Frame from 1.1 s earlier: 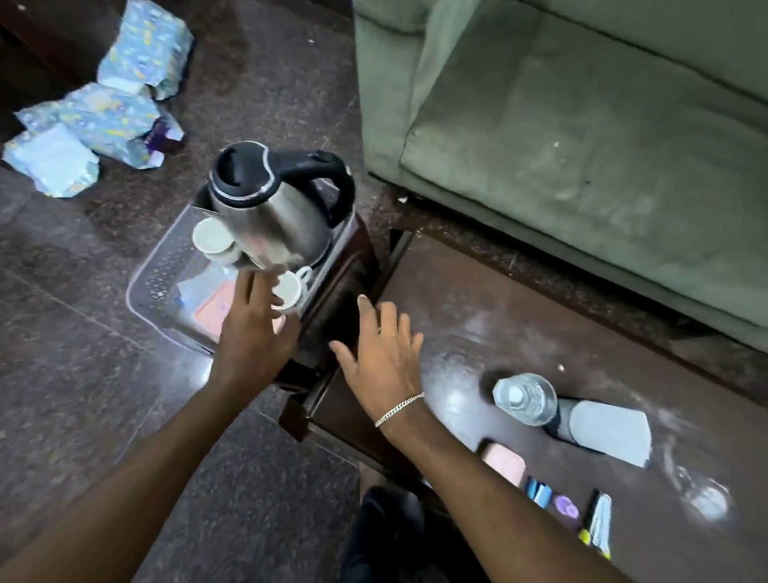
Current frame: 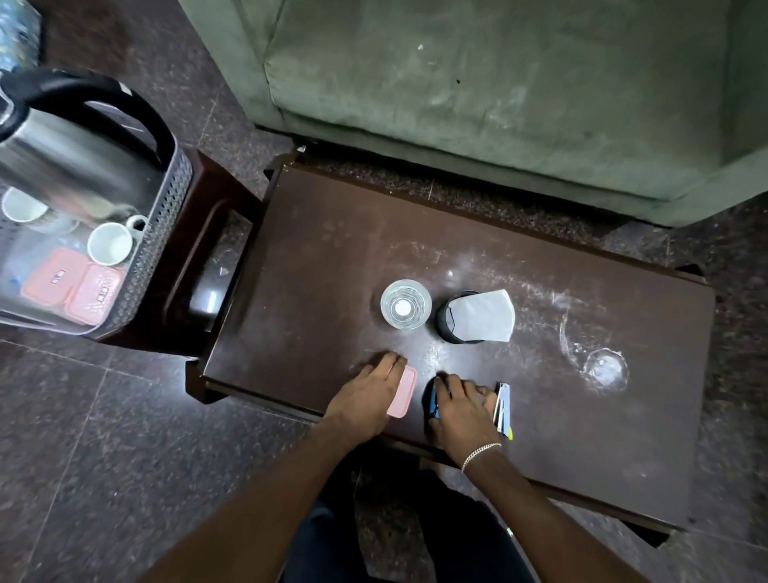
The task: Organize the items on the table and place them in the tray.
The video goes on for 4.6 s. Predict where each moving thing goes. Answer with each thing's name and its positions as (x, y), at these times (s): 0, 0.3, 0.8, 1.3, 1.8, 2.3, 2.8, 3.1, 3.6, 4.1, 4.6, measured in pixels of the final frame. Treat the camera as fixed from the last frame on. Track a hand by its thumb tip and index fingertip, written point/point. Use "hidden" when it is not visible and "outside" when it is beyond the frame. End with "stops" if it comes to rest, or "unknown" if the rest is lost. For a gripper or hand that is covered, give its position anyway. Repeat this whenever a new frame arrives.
small pink lidded container: (401, 391) (373, 381) (156, 296) outside (17, 273) (0, 268) (9, 267) stops
bunch of blue sachets: (433, 399) (419, 398) (210, 306) (41, 288) (81, 302) (77, 297) (95, 300) stops
small purple bottle: (462, 400) (462, 400) (462, 400) (462, 400) (462, 400) (462, 400) (462, 400) (462, 400) (467, 402) (444, 396) (277, 317)
small cream bottle: hidden hidden hidden hidden hidden hidden (457, 429) (457, 429) (457, 429) (460, 425) (320, 334)
left hand: (383, 414)/(402, 353) (358, 405)/(375, 343) (152, 328)/(157, 251) outside outside/(12, 234) outside (165, 312)/(162, 270) (351, 369)/(349, 337) (456, 414)/(469, 390) (443, 400)/(441, 396) (283, 326)/(286, 320)
right hand: (439, 429)/(442, 388) (421, 427)/(428, 392) (221, 338)/(234, 290) (46, 304)/(67, 271) (78, 326)/(94, 280) (65, 319)/(83, 271) (229, 337)/(252, 305) (378, 385)/(395, 363) (452, 453)/(473, 428) (459, 429)/(464, 428) (322, 345)/(330, 337)

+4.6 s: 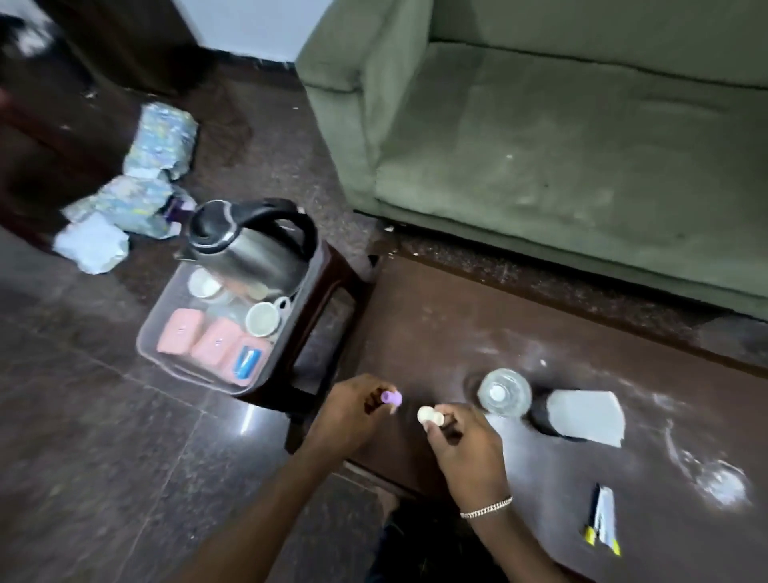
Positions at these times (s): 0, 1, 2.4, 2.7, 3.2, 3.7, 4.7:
small purple bottle: (391, 397) (187, 350) stops
small cream bottle: (430, 416) (172, 326) (242, 336) (242, 336) (242, 336) (242, 336) hidden
bunch of white and yellow stick sachets: (604, 519) (604, 519) (604, 519) (587, 495) (581, 514) (469, 457) (176, 323)
left hand: (390, 403)/(393, 398) (187, 353)/(185, 350) (466, 435)/(473, 410) (552, 488)/(571, 466) (566, 491)/(585, 493) (458, 448)/(458, 439) (165, 339)/(157, 333)
right hand: (426, 425)/(435, 418) (197, 336)/(202, 328) (483, 440)/(493, 419) (568, 511)/(590, 497) (576, 533)/(595, 516) (474, 476)/(483, 452) (205, 324)/(190, 313)

